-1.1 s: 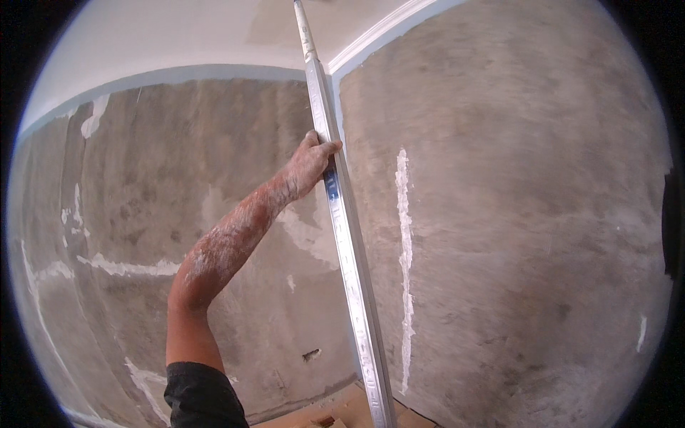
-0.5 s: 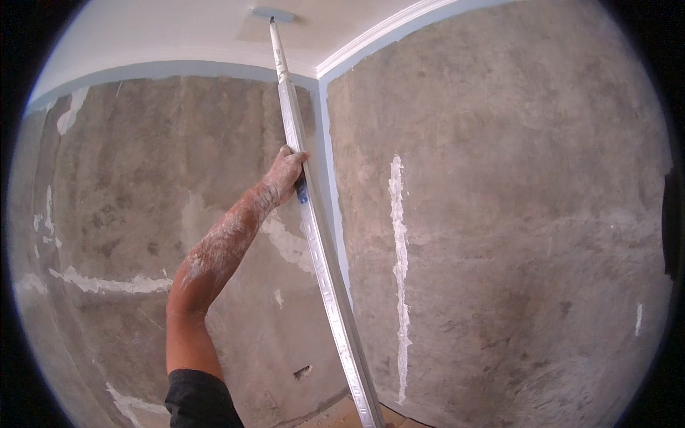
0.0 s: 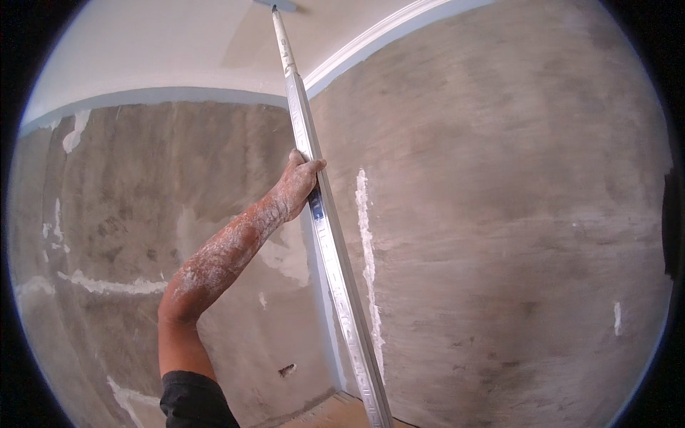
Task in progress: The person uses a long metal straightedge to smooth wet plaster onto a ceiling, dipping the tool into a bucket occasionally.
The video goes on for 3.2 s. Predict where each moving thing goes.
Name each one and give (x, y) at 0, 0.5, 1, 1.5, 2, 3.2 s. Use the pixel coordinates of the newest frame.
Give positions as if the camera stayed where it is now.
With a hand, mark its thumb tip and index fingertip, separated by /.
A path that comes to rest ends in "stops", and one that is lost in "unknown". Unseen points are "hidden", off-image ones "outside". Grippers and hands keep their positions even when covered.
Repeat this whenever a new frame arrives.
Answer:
long metal extension pole with paint roller: (320, 219) (452, 229) (394, 212) (332, 246) (303, 227) (272, 207)
left hand: (324, 162)/(314, 163) (491, 125)/(453, 119) (404, 119)/(386, 125) (330, 175)/(313, 174) (302, 178)/(294, 179) (274, 173)/(277, 172)
right hand: outside outside outside outside outside (316, 371)/(327, 373)

